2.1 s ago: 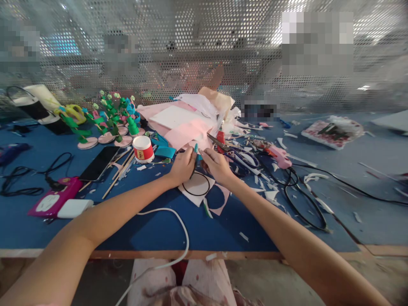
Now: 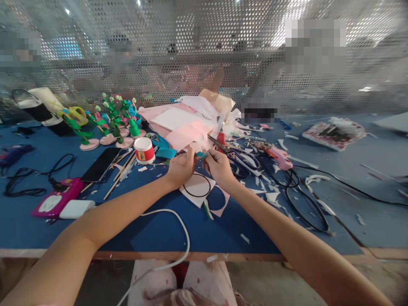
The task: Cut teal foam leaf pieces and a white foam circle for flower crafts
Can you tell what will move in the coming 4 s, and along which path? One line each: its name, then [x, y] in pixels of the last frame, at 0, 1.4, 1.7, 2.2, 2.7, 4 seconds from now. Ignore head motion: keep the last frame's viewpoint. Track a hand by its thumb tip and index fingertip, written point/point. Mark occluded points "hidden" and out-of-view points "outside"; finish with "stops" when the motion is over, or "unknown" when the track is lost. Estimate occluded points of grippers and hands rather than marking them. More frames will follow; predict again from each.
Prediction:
left hand: [197, 156]/[193, 156] [204, 157]/[200, 140] [203, 157]/[201, 140] [203, 157]/[200, 142] [201, 158]/[197, 148] [200, 157]/[199, 153]

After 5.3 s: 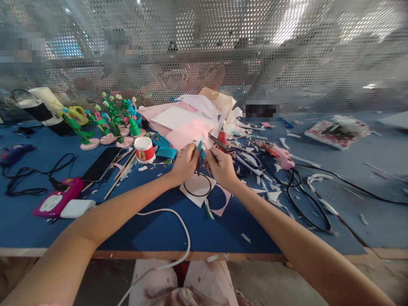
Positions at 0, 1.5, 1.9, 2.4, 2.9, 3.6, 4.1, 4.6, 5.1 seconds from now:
left hand: [200, 148]/[197, 157] [206, 157]/[204, 146] [202, 156]/[203, 148] [201, 155]/[201, 148] [200, 155]/[200, 151] [201, 157]/[199, 149] [202, 158]/[203, 148] stops

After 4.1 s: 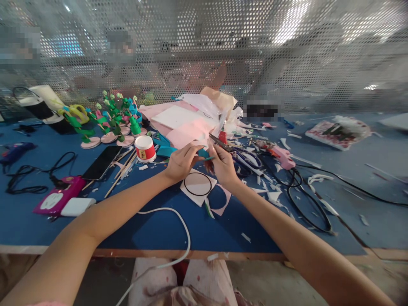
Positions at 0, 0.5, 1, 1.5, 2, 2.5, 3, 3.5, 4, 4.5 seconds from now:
right hand: [209, 146]/[210, 160] [205, 147]/[209, 159] [204, 148]/[208, 159] [202, 149]/[206, 157] [203, 148]/[208, 157] [204, 147]/[208, 159] [204, 147]/[209, 158] [203, 149]/[207, 160] [201, 149]/[206, 161] [199, 151]/[206, 161]

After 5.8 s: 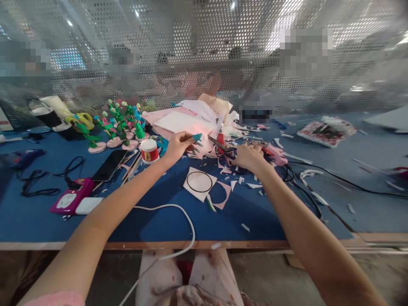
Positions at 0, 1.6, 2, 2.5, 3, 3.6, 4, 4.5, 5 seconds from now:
large blue-handled scissors: [229, 152] [221, 148] [219, 150] [217, 153] [217, 153] [217, 154] [217, 154] [217, 154] [218, 151]
left hand: [200, 137]/[196, 138] [197, 133]/[194, 124] [200, 134]/[193, 125] [202, 139]/[195, 129] stops
right hand: [226, 160]/[238, 150] [217, 144]/[217, 156] [212, 152]/[215, 161] [210, 152]/[217, 163] [207, 153]/[219, 163] [208, 153]/[219, 163] [210, 154]/[219, 165] [207, 154]/[220, 163] [209, 151]/[222, 162]

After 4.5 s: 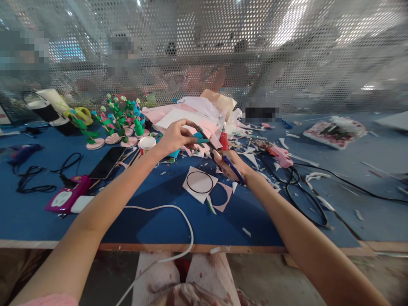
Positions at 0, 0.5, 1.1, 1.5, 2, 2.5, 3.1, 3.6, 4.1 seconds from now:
small teal foam leaf piece: [198, 136] [198, 135] [199, 139] [202, 144] [206, 149] [209, 156] [207, 152] [205, 151] [203, 149]
large blue-handled scissors: [219, 155] [221, 151] [237, 146] [237, 152] [242, 153] stops
left hand: [203, 141]/[197, 129] [200, 139]/[196, 126] [202, 142]/[203, 135] [206, 147]/[204, 138] [212, 151]/[203, 144] [215, 160]/[208, 147] [207, 152]/[202, 160] [204, 152]/[206, 159] [202, 149]/[202, 159]
right hand: [208, 153]/[222, 164] [211, 150]/[223, 162] [232, 149]/[240, 152] [233, 150]/[245, 150] [217, 143]/[219, 156] [205, 147]/[211, 160] [204, 151]/[211, 161] [204, 144]/[208, 159] [208, 148]/[208, 158]

